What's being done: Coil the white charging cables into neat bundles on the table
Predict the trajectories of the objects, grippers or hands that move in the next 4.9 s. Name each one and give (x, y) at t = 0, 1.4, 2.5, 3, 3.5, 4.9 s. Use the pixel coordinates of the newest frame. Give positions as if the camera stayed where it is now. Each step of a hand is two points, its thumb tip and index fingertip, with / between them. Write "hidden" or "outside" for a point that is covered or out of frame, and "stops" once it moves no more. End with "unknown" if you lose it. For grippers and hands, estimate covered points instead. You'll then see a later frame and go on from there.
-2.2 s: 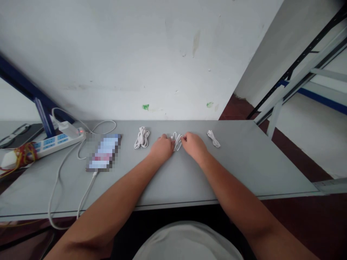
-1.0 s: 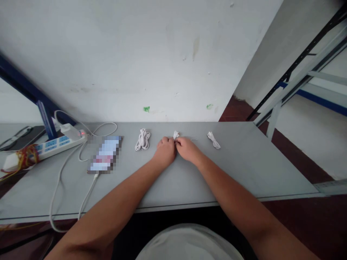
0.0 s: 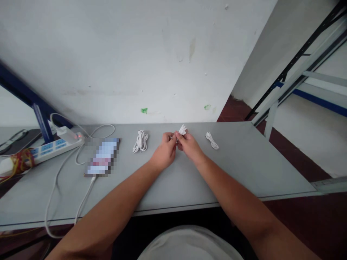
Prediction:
white charging cable: (181, 132) (180, 137) (179, 135) (177, 137) (174, 134) (178, 138)
left hand: (176, 144)/(180, 134) (179, 144)/(183, 140) (176, 144)/(177, 132) (179, 141)/(179, 146) (174, 137)/(176, 141) (179, 145)/(177, 145)
right hand: (176, 132)/(177, 140) (180, 130)/(179, 133) unknown

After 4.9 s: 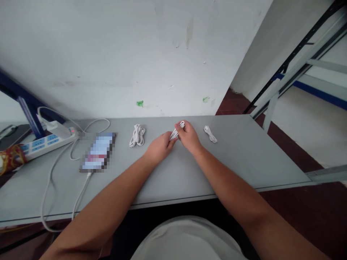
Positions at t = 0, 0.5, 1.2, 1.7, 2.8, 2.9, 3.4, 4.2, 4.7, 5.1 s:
thin twist tie: hidden hidden hidden hidden hidden hidden (190, 135) (172, 132) hidden hidden
left hand: (176, 139)/(175, 140) (176, 142)/(174, 146) (173, 133)/(176, 141) (175, 138)/(176, 144) (176, 141)/(172, 144) (176, 140)/(171, 144) (170, 136)/(167, 142) (176, 140)/(173, 148) (175, 138)/(171, 147) (174, 137)/(171, 146)
right hand: (175, 125)/(176, 128) (173, 126)/(174, 131) (177, 124)/(178, 128) (177, 124)/(178, 127) (175, 126)/(176, 129) (178, 124)/(178, 126) (194, 135)/(193, 133) (176, 135)/(179, 139) stops

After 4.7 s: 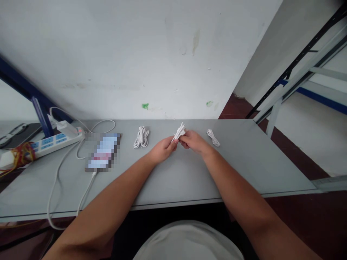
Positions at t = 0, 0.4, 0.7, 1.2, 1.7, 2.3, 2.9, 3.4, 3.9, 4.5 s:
white charging cable: (179, 133) (178, 132) (178, 133) (178, 132) (176, 132) (174, 130) (172, 129) (177, 131) (177, 130) (174, 136)
left hand: (179, 140)/(175, 149) (178, 139)/(174, 148) (178, 138)/(177, 147) (177, 139)/(175, 132) (175, 138)/(175, 139) (173, 136)/(176, 138) (172, 135)/(174, 135) (175, 139)/(175, 138) (176, 140)/(176, 131) (177, 136)/(178, 137)
right hand: (179, 138)/(183, 142) (179, 138)/(181, 143) (179, 139)/(181, 143) (178, 139)/(179, 141) (176, 138)/(176, 140) (177, 133)/(174, 138) (176, 134)/(175, 142) (175, 131)/(176, 142) (176, 133)/(177, 142) (176, 136)/(177, 143)

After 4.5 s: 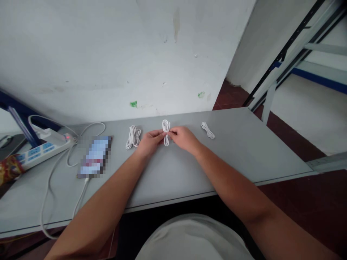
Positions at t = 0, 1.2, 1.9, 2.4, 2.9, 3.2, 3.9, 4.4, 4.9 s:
left hand: (168, 133)/(171, 133) (166, 130)/(166, 129) (165, 130)/(165, 134) (166, 130)/(165, 134) (165, 132)/(168, 134) (166, 132)/(168, 134) (165, 131)/(166, 133) (164, 134)/(167, 138) (165, 137)/(167, 141)
right hand: (167, 132)/(170, 140) (166, 133)/(166, 139) (167, 134)/(167, 140) (167, 135)/(167, 138) (169, 133)/(170, 138) (168, 133)/(169, 137) (167, 133)/(168, 136) (170, 137)/(163, 137) (168, 140)/(166, 141)

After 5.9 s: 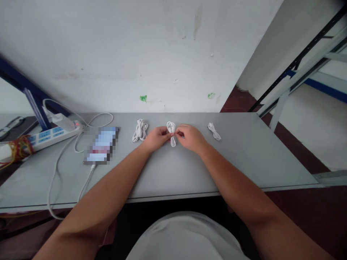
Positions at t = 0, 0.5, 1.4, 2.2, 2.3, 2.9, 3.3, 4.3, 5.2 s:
white charging cable: (172, 134) (173, 132) (171, 130) (172, 132) (172, 133) (166, 128) (127, 121) (135, 131) (131, 131)
white charging cable: (214, 131) (214, 131) (214, 131) (214, 131) (214, 131) (214, 131) (214, 131) (214, 131) (178, 133)
left hand: (175, 135)/(173, 137) (175, 135)/(173, 135) (174, 134)/(172, 134) (171, 135)/(174, 131) (170, 135)/(175, 130) (167, 127)/(162, 132) (131, 125)/(126, 129) (131, 123)/(129, 125) (174, 132)/(172, 137)
right hand: (177, 135)/(178, 138) (175, 133)/(177, 137) (175, 134)/(179, 138) (174, 131)/(177, 137) (174, 131)/(176, 137) (180, 126)/(181, 134) (180, 130)/(182, 135) (218, 118)/(217, 119) (174, 133)/(176, 130)

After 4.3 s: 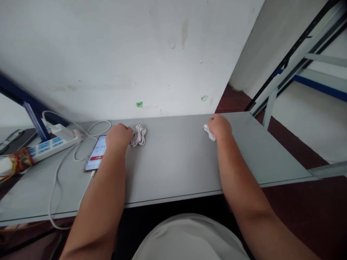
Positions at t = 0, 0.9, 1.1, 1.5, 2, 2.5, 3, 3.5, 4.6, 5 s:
white charging cable: (209, 132) (174, 137) (169, 138) (162, 132) (167, 133) (166, 132) (166, 133) (165, 137) (168, 131) (168, 130)
left hand: (129, 129)/(127, 131) (170, 136)/(169, 140) (172, 135)/(169, 138) (163, 128)/(163, 133) (169, 134)/(168, 130) (170, 136)/(170, 135) (168, 132)/(168, 137) (169, 132)/(170, 140) (170, 136)/(174, 132) (168, 137)/(168, 137)
right hand: (213, 120)/(212, 121) (171, 137)/(172, 134) (168, 138)/(168, 133) (173, 130)/(172, 131) (169, 134)/(173, 140) (169, 133)/(173, 139) (168, 133)/(172, 139) (169, 139)/(170, 142) (172, 134)/(173, 138) (171, 134)/(170, 137)

